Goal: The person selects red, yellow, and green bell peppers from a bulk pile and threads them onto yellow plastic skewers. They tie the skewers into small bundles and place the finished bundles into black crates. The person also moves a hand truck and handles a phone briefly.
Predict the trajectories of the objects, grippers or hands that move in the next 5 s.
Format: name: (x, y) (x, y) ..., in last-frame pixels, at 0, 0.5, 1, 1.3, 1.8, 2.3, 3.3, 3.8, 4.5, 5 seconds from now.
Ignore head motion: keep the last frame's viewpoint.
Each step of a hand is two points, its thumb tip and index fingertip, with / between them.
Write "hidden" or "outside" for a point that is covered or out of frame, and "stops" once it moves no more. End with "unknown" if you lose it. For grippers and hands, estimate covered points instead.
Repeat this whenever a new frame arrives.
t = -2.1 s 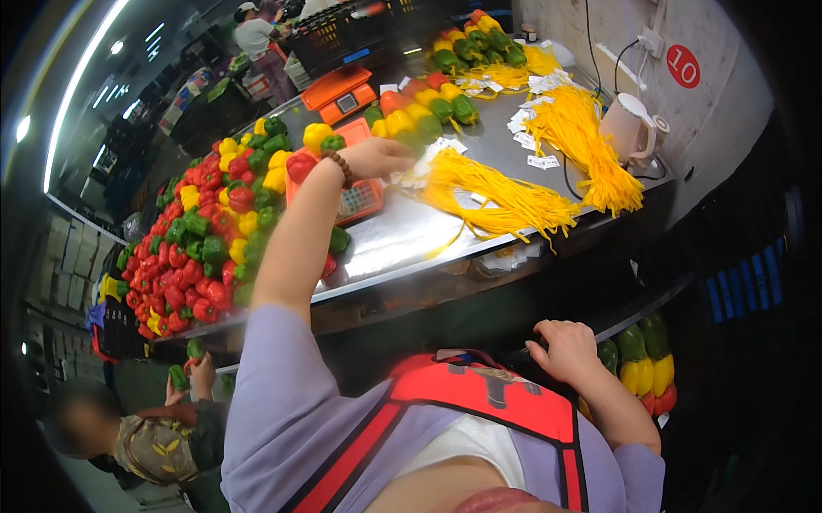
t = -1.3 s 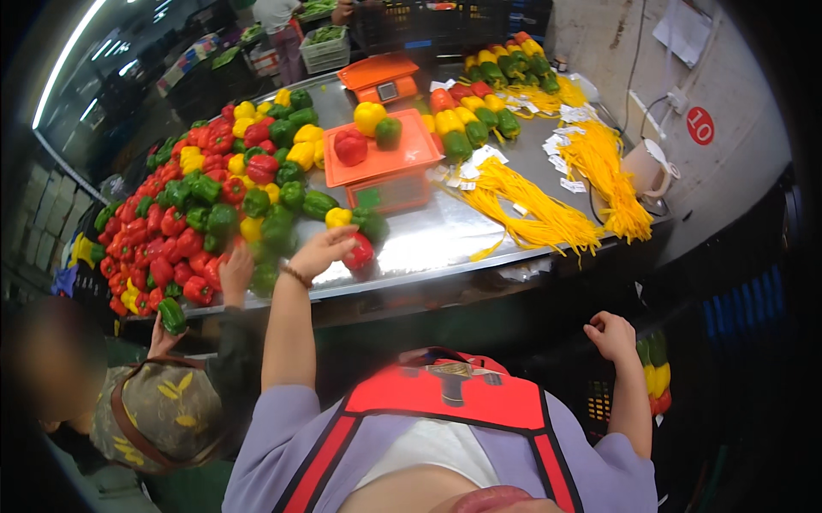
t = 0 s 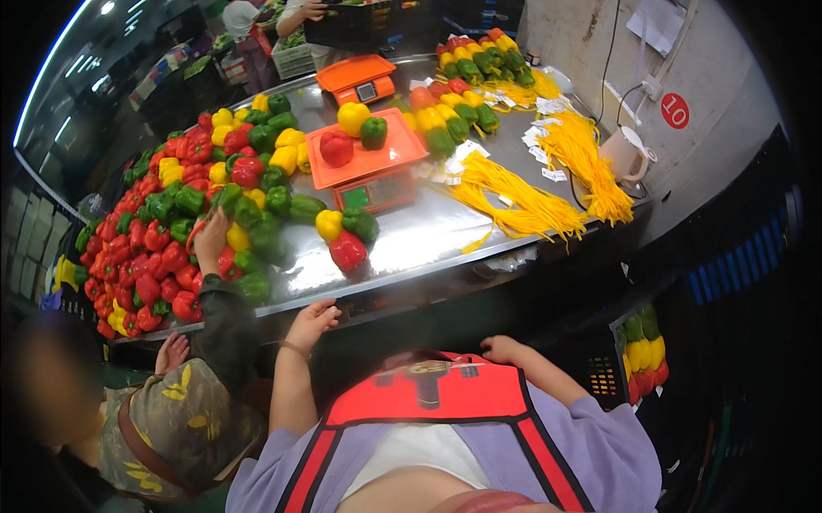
left hand: (335, 309)/(336, 301) (356, 305)/(356, 295) (344, 315)/(343, 305) (353, 350)/(348, 339) (361, 366)/(362, 361) (363, 361)/(358, 353) (587, 438)/(592, 477) (695, 381)/(729, 361) (554, 241)/(555, 231) (481, 131)/(470, 107)

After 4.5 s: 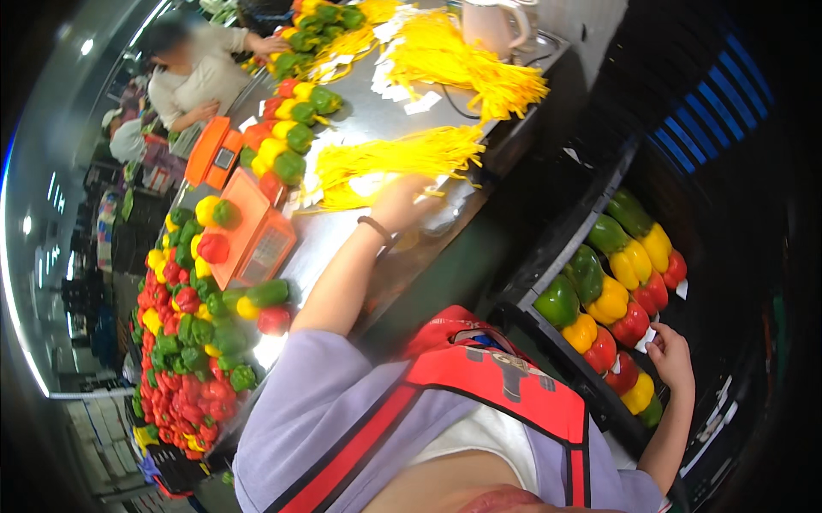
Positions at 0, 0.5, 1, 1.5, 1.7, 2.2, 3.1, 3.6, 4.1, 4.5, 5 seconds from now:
left hand: (433, 201)/(430, 186) (318, 126)/(297, 111) (281, 139)/(253, 140) (273, 98)/(268, 109) (275, 100)/(269, 112) (329, 173)/(333, 167) (455, 500)/(457, 502) outside outside outside outside
right hand: (651, 348)/(655, 326) (578, 241)/(570, 214) (542, 228)/(538, 206) (550, 225)/(550, 208) (552, 225)/(553, 208) (483, 193)/(465, 177) (397, 443)/(394, 438) (374, 505)/(372, 502) (346, 498)/(344, 495) outside outside

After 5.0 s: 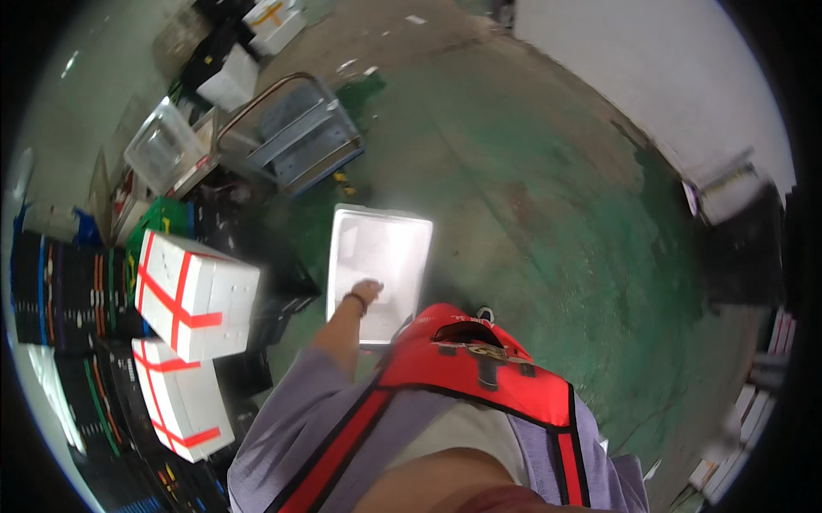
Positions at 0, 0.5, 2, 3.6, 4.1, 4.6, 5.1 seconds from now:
blue platform hand truck with metal handle: (306, 136) (306, 136) (336, 131) (525, 304) (604, 371) (639, 393) (654, 424)
left hand: (385, 288)/(380, 287) (344, 278)/(344, 278) (438, 269)/(439, 282) (720, 241)/(720, 242) (730, 270)/(726, 267) (739, 294)/(737, 290) (749, 384)/(747, 383)
right hand: (545, 397)/(545, 396) (502, 186)/(506, 185) (363, 71)/(364, 65) (591, 347)/(576, 348) (674, 377)/(667, 380) (697, 401)/(695, 404) (705, 420)/(699, 424)

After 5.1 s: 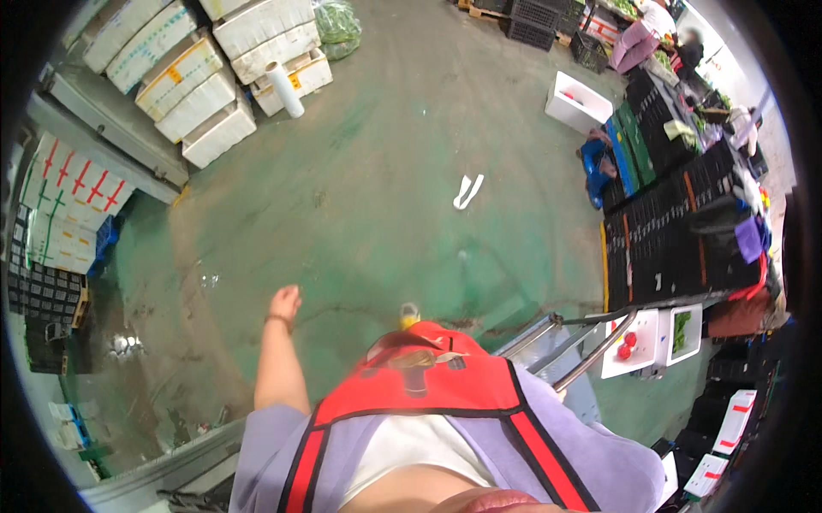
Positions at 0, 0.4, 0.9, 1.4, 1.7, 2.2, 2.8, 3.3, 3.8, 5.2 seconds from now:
blue platform hand truck with metal handle: (557, 366) (515, 307) (508, 245) (525, 158) (514, 117) (502, 76) (521, 89) (532, 91) (551, 109) hidden
left hand: (293, 286)/(295, 287) (262, 304)/(270, 317) (350, 62)/(349, 66) (324, 86)/(321, 89) (367, 47)/(364, 49) (441, 20)/(441, 22) (396, 16)/(393, 19) (416, 9)/(414, 11) (497, 8)/(495, 11) (597, 40)/(593, 41)
right hand: (545, 386)/(554, 384) (569, 238)/(573, 243) (554, 152)/(562, 163) (493, 74)/(505, 79) (463, 49)/(480, 55) (452, 41)/(463, 42) (472, 64)/(484, 71) (475, 66)/(481, 72) (488, 86)/(487, 92) (631, 97)/(629, 100)

